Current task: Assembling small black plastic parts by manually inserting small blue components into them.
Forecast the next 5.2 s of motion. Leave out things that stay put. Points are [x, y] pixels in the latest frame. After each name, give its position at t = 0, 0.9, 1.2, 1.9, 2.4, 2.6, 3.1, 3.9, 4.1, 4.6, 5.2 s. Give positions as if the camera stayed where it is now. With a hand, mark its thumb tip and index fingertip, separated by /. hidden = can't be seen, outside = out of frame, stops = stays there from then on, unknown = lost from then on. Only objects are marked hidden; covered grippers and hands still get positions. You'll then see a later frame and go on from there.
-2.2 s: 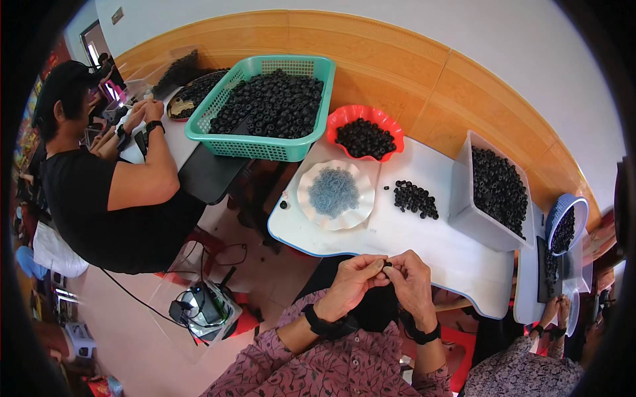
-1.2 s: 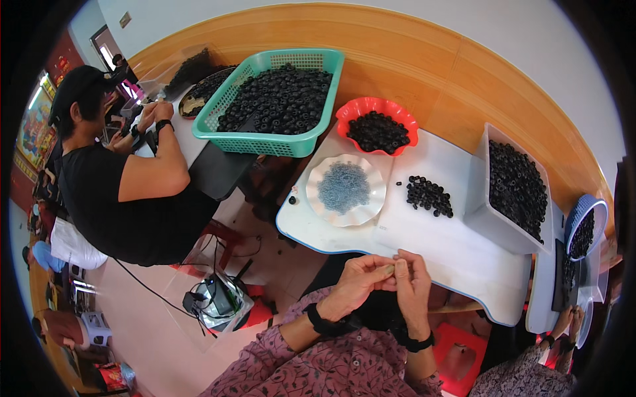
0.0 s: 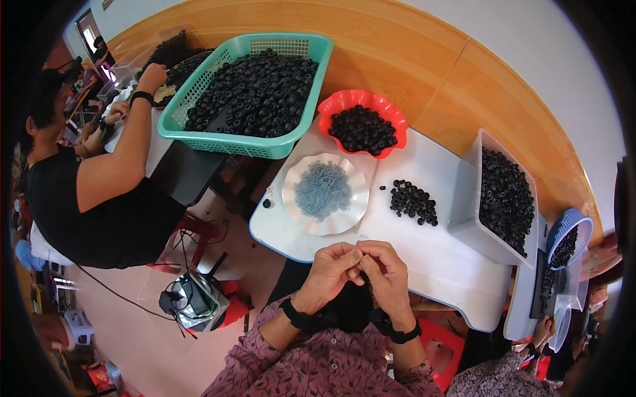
black plastic ring: hidden hidden hidden hidden hidden hidden [391, 225] [354, 255] [349, 253] [342, 247] [348, 249]
left hand: [353, 252]/[362, 254] [348, 250]/[355, 247] [347, 250]/[355, 247] [348, 246]/[355, 245] [350, 247]/[357, 245] [351, 249]/[357, 246] [347, 249]/[354, 246] [351, 260]/[356, 249] [347, 256]/[352, 247] [334, 246]/[345, 238] [339, 247]/[351, 241]
right hand: [366, 258]/[362, 250] [422, 192]/[420, 191] [411, 221]/[411, 218] [408, 225]/[410, 217] [403, 212]/[404, 205] [401, 212]/[405, 209] [393, 228]/[391, 227] [361, 255]/[357, 259] [368, 252]/[365, 254] [371, 243]/[372, 237] [363, 256]/[364, 253]

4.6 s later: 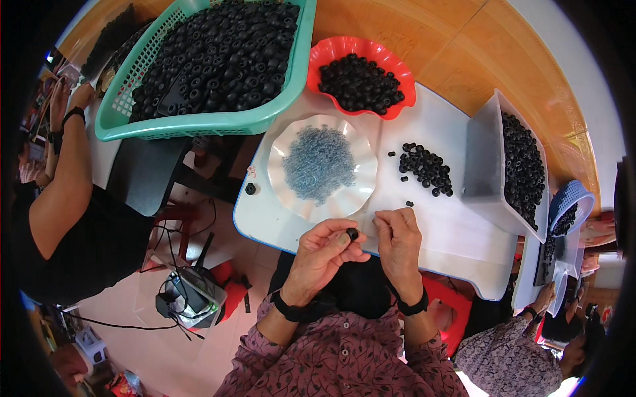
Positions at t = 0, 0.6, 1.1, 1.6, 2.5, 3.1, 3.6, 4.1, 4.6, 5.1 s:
black plastic ring: [352, 234] [359, 236] [364, 240] [366, 244] [368, 239] [377, 243] [381, 248] stops
small black plastic plug: [409, 203] [409, 203] [409, 203] [409, 203] [409, 207] [402, 237] [400, 251] [398, 251] [403, 252] [398, 254]
left hand: [342, 234]/[354, 222] [349, 235]/[361, 226] [355, 240]/[363, 229] [356, 240]/[371, 234] [360, 238]/[372, 228] [370, 242]/[381, 231] [371, 247]/[386, 234] stops
right hand: [381, 221]/[382, 215] [379, 245]/[379, 240] [375, 246]/[375, 241] [382, 238]/[383, 236] [414, 211]/[414, 203] [402, 241]/[400, 229] [401, 255]/[401, 244] [398, 256]/[398, 245] [405, 254]/[404, 240] [394, 259]/[401, 249]

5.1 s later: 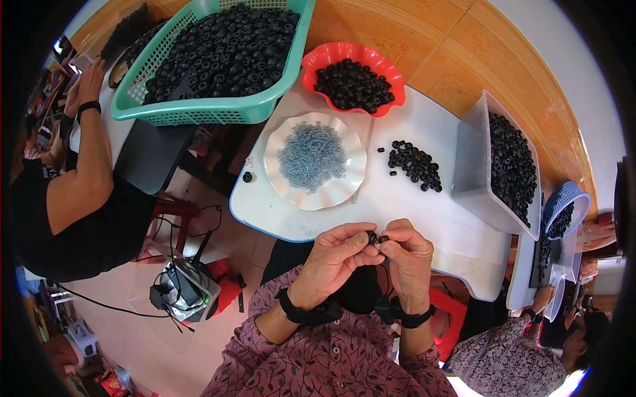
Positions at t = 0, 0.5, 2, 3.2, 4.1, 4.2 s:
left hand: [360, 235]/[373, 225] [360, 235]/[373, 225] [366, 245]/[371, 233] [359, 253]/[371, 233] [368, 255]/[376, 234] [368, 255]/[376, 235]

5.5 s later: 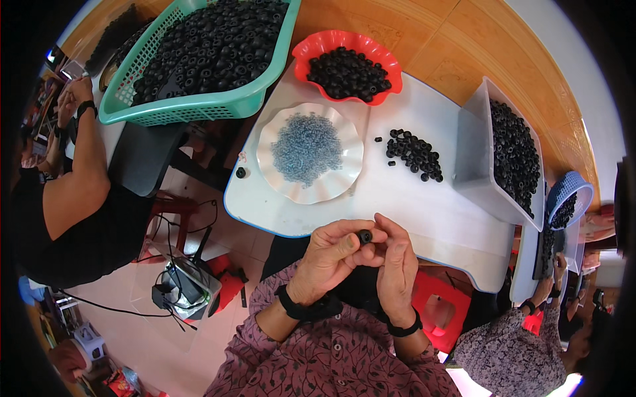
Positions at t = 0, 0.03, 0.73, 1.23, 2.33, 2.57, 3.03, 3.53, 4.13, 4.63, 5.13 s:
black plastic ring: [365, 236] [364, 236] [367, 236] [382, 172] hidden hidden hidden hidden hidden hidden hidden
black plastic ring: hidden hidden hidden hidden [391, 155] [390, 171] [385, 189] [364, 211] [336, 219] [334, 222] [324, 221]
left hand: [352, 238]/[370, 219] [352, 239]/[370, 219] [369, 248]/[364, 227] [352, 219]/[351, 206] [350, 218]/[351, 210] unknown
right hand: [396, 239]/[383, 217] [398, 239]/[384, 217] [377, 240]/[373, 228] [392, 174]/[388, 169] [398, 159]/[396, 154] [394, 176]/[393, 170] [387, 196]/[383, 186] [367, 219]/[374, 206] [360, 204]/[358, 196] [352, 200]/[353, 194] [351, 201]/[353, 198]

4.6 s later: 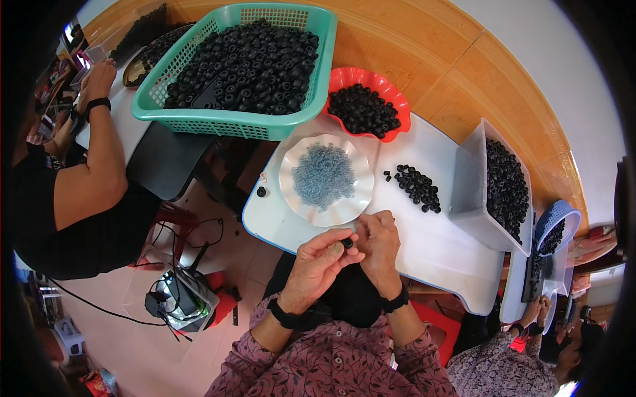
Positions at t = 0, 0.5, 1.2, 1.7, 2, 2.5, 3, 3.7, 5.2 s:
black plastic ring: [347, 243] [337, 242] [348, 246] [356, 254] [358, 252] [356, 249] [361, 252] [366, 255] [369, 253]
small black plastic plug: [392, 219] [392, 219] [392, 219] [392, 219] [392, 219] [393, 225] [374, 250] [378, 251] [378, 255]
left hand: [338, 246]/[348, 230] [330, 244]/[339, 233] [339, 247]/[348, 236] [349, 253]/[359, 244] [350, 251]/[361, 243] [348, 248]/[359, 241] [353, 250]/[365, 242] [356, 252]/[369, 246] [359, 251]/[372, 243]
right hand: [359, 226]/[361, 220] [358, 227]/[360, 224] [362, 251]/[364, 248] [365, 253]/[369, 251] [383, 243]/[386, 239] [392, 230]/[395, 224] [378, 255]/[377, 245] [380, 255]/[378, 242] [377, 258]/[378, 248]

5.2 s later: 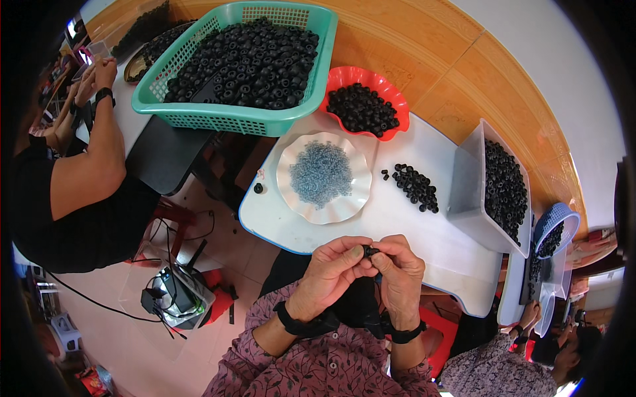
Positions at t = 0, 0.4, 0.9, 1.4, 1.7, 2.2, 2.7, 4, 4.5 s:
black plastic ring: [366, 251] [365, 253] [364, 255] hidden hidden hidden hidden [376, 212] hidden
left hand: [356, 248]/[369, 241] [355, 251]/[367, 240] [355, 252]/[363, 244] [361, 263]/[364, 251] [360, 263]/[363, 251] [361, 260]/[368, 250] [362, 262]/[367, 252] [339, 231]/[352, 229] [343, 234]/[353, 229]
right hand: [374, 256]/[375, 246] [374, 257]/[376, 248] [374, 256]/[374, 250] [365, 267]/[368, 259] [364, 269]/[364, 259] [365, 254]/[371, 237] [356, 249]/[356, 248] [382, 217]/[385, 213] [419, 176]/[417, 171]

